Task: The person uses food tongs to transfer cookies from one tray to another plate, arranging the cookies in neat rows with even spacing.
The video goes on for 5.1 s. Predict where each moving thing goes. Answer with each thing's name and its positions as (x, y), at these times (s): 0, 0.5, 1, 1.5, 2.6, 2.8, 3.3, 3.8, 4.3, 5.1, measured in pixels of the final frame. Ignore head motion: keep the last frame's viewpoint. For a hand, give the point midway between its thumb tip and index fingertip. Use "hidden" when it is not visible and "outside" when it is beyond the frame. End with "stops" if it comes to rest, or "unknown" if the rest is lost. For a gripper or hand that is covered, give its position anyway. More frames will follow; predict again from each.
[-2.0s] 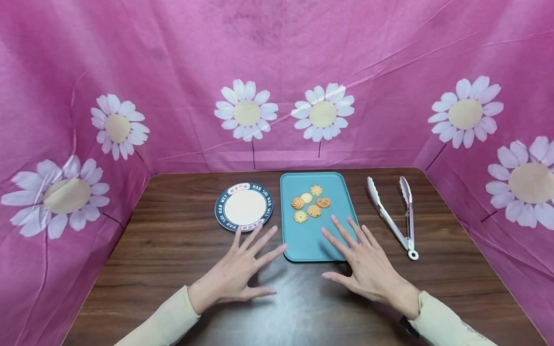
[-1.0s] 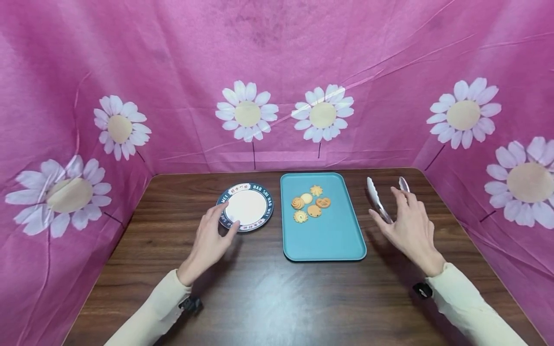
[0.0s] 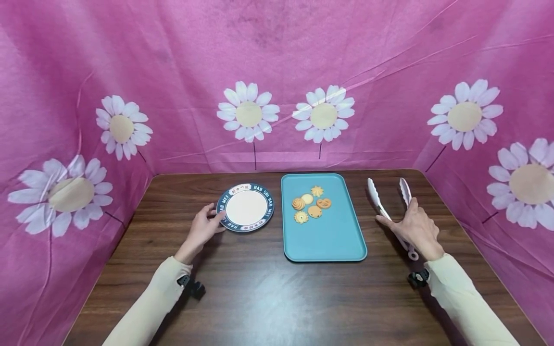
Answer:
white and metal food tongs: (394, 214) (394, 214) (392, 214) (390, 206) (371, 206) (368, 206) (362, 205) (360, 204) (359, 204) (349, 199)
orange-brown pretzel-shaped cookie: (325, 204) (325, 204) (325, 204) (325, 204) (325, 204) (325, 204) (325, 204) (322, 202) (322, 201) (313, 195)
right hand: (404, 214) (404, 217) (401, 218) (399, 205) (377, 207) (374, 206) (368, 206) (365, 205) (364, 205) (355, 199)

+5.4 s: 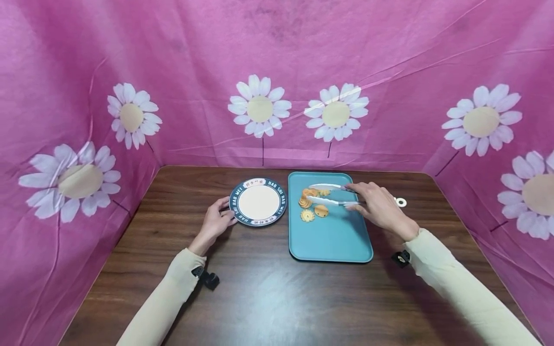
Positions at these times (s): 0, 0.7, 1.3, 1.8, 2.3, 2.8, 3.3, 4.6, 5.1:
white and metal food tongs: (349, 196) (323, 194) (306, 197) (296, 196) (285, 197) (279, 196) (276, 196) (291, 190) (315, 191)
orange-brown pretzel-shaped cookie: (311, 193) (286, 192) (271, 197) (262, 197) (253, 198) (247, 196) stops
right hand: (352, 198) (325, 196) (307, 200) (298, 198) (287, 197) (280, 196) (277, 195) (295, 191) (316, 192)

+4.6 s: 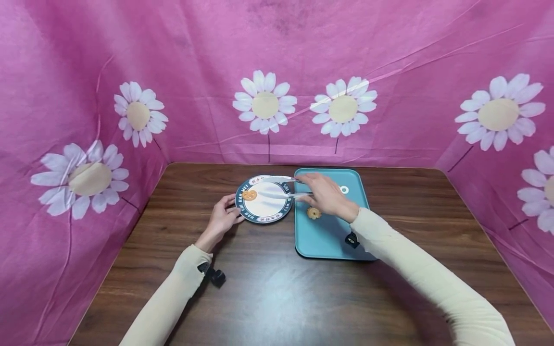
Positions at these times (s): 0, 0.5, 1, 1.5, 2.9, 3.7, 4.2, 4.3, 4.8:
white and metal food tongs: (297, 187) (321, 188) (340, 191) (353, 191) (371, 194) stops
right hand: (300, 188) (322, 189) (342, 190) (354, 191) (375, 193) stops

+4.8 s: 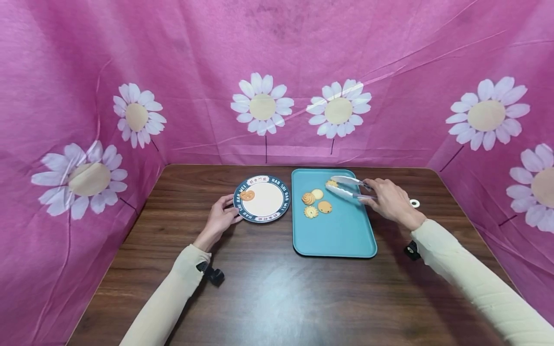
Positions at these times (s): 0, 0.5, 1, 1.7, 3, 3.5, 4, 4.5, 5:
white and metal food tongs: (366, 191) (365, 192) (365, 191) (358, 187) (307, 191) (299, 193) (294, 194) stops
yellow star-shaped cookie: (332, 184) (331, 184) (332, 183) (324, 179) (274, 189) (269, 192) (263, 194) stops
right hand: (370, 191) (369, 192) (369, 191) (361, 187) (308, 193) (301, 194) (295, 197) stops

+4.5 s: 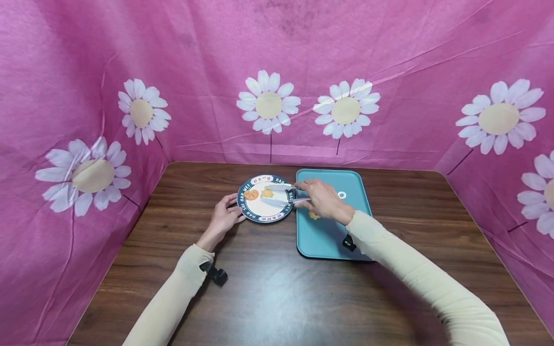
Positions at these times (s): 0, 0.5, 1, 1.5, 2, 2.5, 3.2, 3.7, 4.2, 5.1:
white and metal food tongs: (298, 194) (298, 194) (298, 193) (312, 188) (334, 192) (346, 198) (350, 203) stops
right hand: (300, 196) (299, 195) (300, 195) (313, 189) (336, 193) (347, 200) (352, 204) stops

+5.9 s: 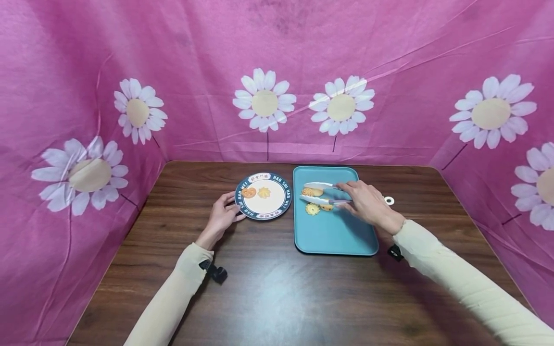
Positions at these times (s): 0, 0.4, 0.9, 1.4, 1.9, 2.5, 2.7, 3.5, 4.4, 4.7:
white and metal food tongs: (341, 195) (341, 194) (340, 195) (338, 196) (339, 197) (337, 193) (333, 191) (317, 188) (309, 188) (309, 187)
golden round swirl cookie: (307, 191) (307, 190) (307, 191) (305, 192) (305, 192) (303, 189) (300, 187) (284, 185) (280, 188) (280, 188)
right hand: (343, 197) (343, 196) (342, 196) (341, 198) (341, 198) (338, 194) (335, 192) (317, 188) (311, 189) (311, 189)

